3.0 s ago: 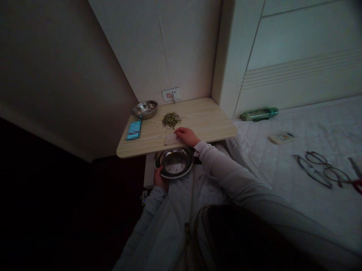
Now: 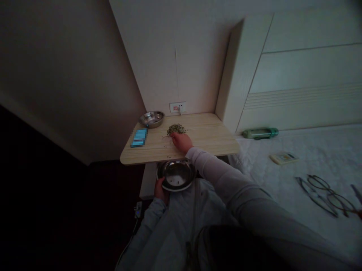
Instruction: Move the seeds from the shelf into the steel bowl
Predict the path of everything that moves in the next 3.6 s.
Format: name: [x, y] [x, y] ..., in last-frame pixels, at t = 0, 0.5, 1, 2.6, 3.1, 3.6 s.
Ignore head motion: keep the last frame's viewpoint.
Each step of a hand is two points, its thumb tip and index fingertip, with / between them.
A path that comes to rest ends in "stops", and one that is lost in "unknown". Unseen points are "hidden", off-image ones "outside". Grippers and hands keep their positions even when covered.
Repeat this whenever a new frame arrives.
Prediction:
clear plastic scraper: [170, 140] [167, 149] [174, 153] [176, 146] [178, 145] [179, 148]
right hand: [173, 139]/[171, 137] [173, 149]/[168, 148] [182, 152]/[180, 152] [183, 143]/[181, 144] [186, 143]/[184, 144] [186, 144]/[184, 145]

